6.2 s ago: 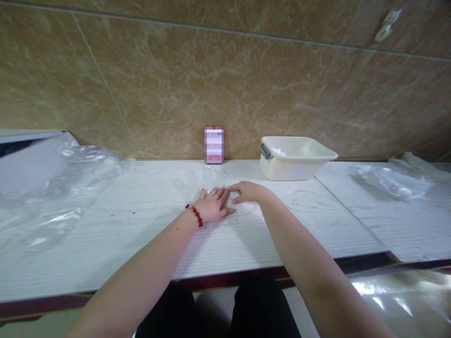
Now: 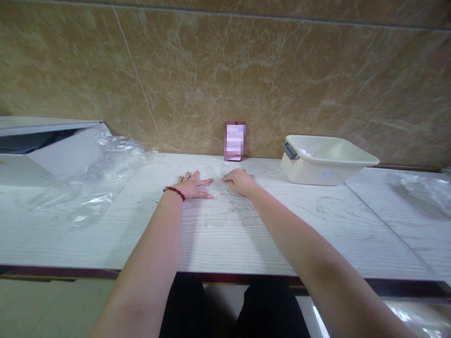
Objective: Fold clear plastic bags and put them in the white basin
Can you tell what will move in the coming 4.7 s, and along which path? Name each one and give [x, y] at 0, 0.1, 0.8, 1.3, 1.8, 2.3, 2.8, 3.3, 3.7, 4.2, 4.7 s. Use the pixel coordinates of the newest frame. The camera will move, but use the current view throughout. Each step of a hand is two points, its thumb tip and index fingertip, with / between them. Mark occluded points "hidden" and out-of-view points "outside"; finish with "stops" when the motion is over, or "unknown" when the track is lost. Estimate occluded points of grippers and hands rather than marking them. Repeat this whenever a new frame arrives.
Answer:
right hand: [231, 182]/[222, 180] [232, 181]/[223, 181] [240, 181]/[226, 182] [240, 178]/[229, 177] [232, 182]/[225, 179] [226, 186]/[219, 184] stops

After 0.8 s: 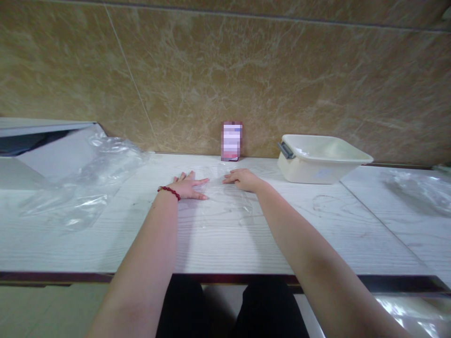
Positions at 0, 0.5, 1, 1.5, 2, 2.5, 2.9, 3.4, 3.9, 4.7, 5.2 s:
right hand: [236, 181]/[222, 182] [237, 178]/[225, 177] [229, 182]/[222, 179] [222, 186]/[216, 184] [222, 187]/[216, 185] [222, 187]/[217, 184] [223, 186]/[219, 184] [223, 185]/[219, 184] [223, 185]/[220, 184] [227, 182]/[224, 183] [227, 182]/[224, 183]

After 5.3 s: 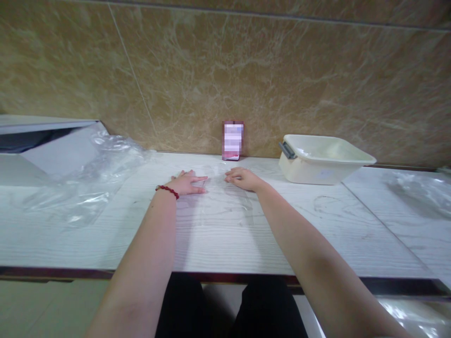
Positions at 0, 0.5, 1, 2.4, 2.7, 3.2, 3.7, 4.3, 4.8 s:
left hand: [206, 191]/[206, 178] [205, 184]/[204, 176] [202, 177]/[203, 173] [213, 184]/[213, 178] [212, 183]/[214, 177] [203, 182]/[205, 177] [207, 187]/[209, 181] stops
right hand: [228, 180]/[225, 180] [233, 173]/[229, 173] [231, 167]/[228, 167] [243, 228]/[242, 228] [242, 228]/[241, 227] [241, 208]/[237, 206] [222, 193]/[222, 184] stops

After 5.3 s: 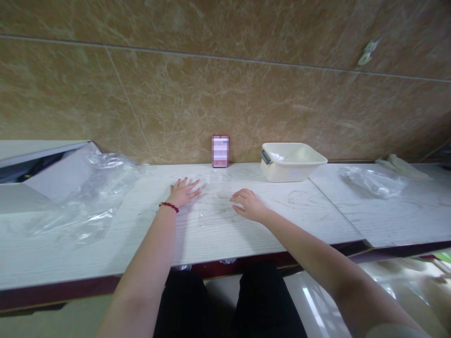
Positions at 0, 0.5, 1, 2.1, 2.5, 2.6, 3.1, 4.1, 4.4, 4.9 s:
clear plastic bag: [213, 197] [215, 200] [220, 204] [217, 249] [217, 223] [218, 219] [216, 213] stops
left hand: [200, 192]/[198, 182] [203, 210]/[204, 204] [219, 227]/[217, 212] [201, 268]/[208, 250] [200, 230]/[202, 229] [202, 222]/[203, 223] [201, 213]/[201, 215] [199, 209]/[195, 204] [198, 210]/[195, 202] [194, 212]/[194, 206]
right hand: [233, 208]/[230, 202] [236, 223]/[236, 222] [238, 214]/[235, 214] [239, 255]/[225, 248] [233, 225]/[232, 227] [232, 216]/[232, 218] [231, 212]/[231, 209] [232, 209]/[232, 201] stops

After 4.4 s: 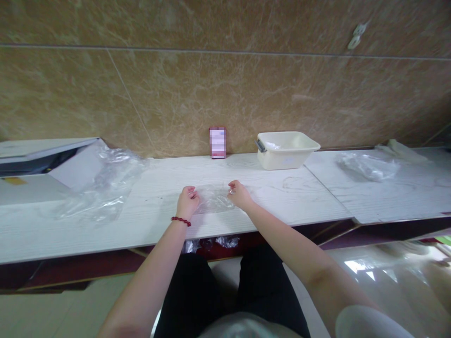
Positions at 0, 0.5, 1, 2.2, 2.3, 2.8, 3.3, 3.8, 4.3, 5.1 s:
left hand: [198, 196]/[195, 189] [195, 197]/[194, 192] [198, 201]/[196, 193] [198, 205]/[199, 197] [197, 204]/[197, 197] [194, 204]/[193, 201] [195, 202]/[193, 196] [199, 209]/[196, 198] unknown
right hand: [231, 195]/[229, 186] [231, 194]/[229, 186] [230, 195]/[228, 186] [210, 200]/[211, 190] [209, 201]/[210, 190] unknown

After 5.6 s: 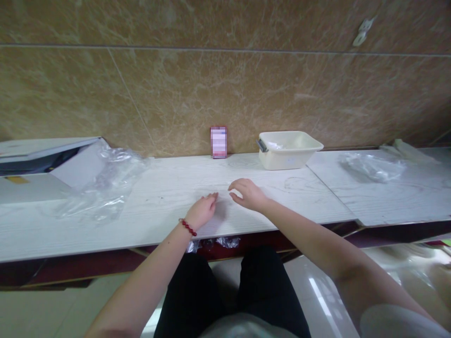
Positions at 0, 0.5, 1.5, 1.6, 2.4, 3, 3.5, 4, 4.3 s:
clear plastic bag: [221, 198] [219, 185] [216, 180] [215, 178] [217, 174] [217, 175] [218, 174] [219, 174] [222, 173]
left hand: [215, 202]/[219, 194] [211, 177]/[217, 178] [208, 174]/[211, 169] [208, 174]/[210, 167] [208, 174]/[208, 172] [207, 174]/[206, 172] [208, 175]/[206, 174] [205, 169]/[207, 173] [211, 172]/[212, 170]
right hand: [232, 194]/[229, 190] [243, 169]/[230, 180] [226, 175]/[225, 172] [228, 173]/[225, 170] [231, 174]/[230, 172] [232, 173]/[230, 174] [232, 173]/[231, 173] [233, 173]/[230, 172] [233, 165]/[227, 167]

